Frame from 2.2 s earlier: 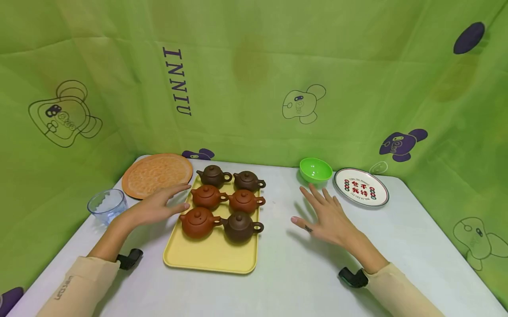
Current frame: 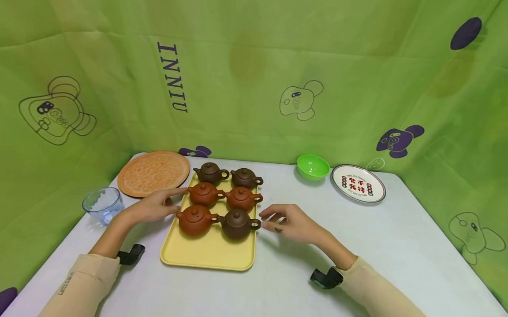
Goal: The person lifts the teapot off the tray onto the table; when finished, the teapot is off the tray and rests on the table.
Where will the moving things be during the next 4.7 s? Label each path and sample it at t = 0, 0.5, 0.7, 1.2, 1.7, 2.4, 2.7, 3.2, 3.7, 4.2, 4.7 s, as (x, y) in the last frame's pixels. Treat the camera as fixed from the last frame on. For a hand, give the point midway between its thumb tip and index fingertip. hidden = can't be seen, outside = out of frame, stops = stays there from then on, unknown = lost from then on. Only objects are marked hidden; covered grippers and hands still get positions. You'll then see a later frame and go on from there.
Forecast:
dark brown clay teapot: (237, 225) (237, 225) (237, 225) (237, 224) (237, 223) (238, 224) (243, 221) (258, 213) (274, 204) (284, 198) (285, 193)
right hand: (260, 223) (255, 227) (254, 227) (255, 227) (255, 228) (257, 227) (262, 222) (277, 214) (293, 206) (302, 201) (303, 196)

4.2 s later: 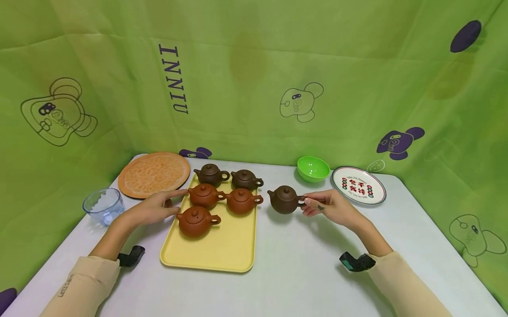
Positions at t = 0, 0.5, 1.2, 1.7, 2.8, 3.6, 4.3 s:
dark brown clay teapot: (284, 200) (285, 195) (282, 190) stops
right hand: (303, 202) (303, 198) (300, 193) (298, 192) (302, 186) (249, 208) (220, 220)

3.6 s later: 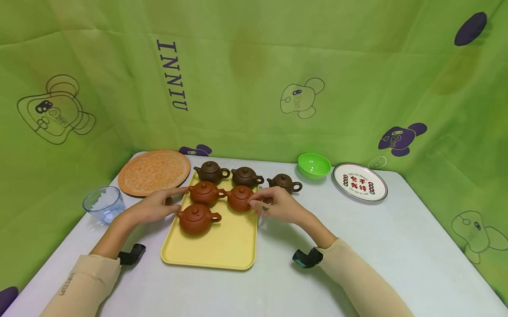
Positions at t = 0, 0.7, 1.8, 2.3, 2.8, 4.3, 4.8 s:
red clay teapot: (195, 219) (195, 219) (194, 220) (195, 222) (202, 227) (287, 209) (310, 204)
right hand: (250, 206) (221, 218) (210, 225) (209, 225) (218, 228) (307, 211) (329, 206)

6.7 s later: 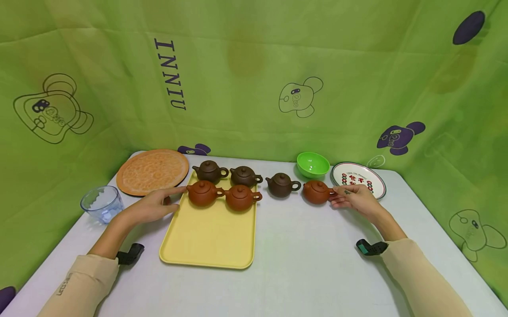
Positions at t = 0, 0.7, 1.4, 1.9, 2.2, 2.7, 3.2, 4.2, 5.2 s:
red clay teapot: (239, 198) (239, 198) (239, 198) (239, 198) (239, 198) (240, 198) (240, 198) (239, 199) (273, 207)
right hand: (334, 192) (338, 188) (315, 189) (278, 196) (263, 198) (255, 199) (255, 198) (255, 198) (290, 207)

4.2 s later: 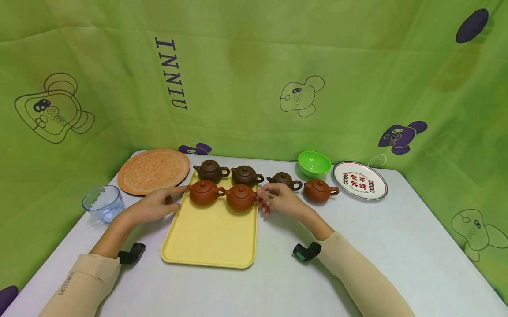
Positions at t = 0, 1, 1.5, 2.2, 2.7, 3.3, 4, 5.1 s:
red clay teapot: (240, 198) (274, 207) (281, 207) stops
right hand: (256, 198) (291, 207) (299, 208) (299, 208) (300, 207) (304, 199) (282, 190) (227, 191)

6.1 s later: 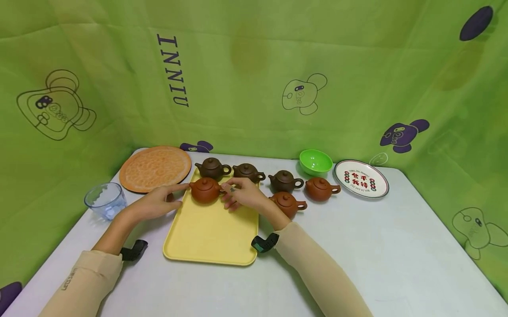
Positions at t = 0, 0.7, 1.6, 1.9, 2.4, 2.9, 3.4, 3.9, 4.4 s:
red clay teapot: (206, 190) (206, 191) (216, 192) (226, 195) (247, 199) (276, 198) (308, 195) (330, 203) (333, 209)
right hand: (219, 189) (218, 190) (230, 191) (242, 192) (265, 196) (294, 197) (326, 195) (348, 205) (353, 212)

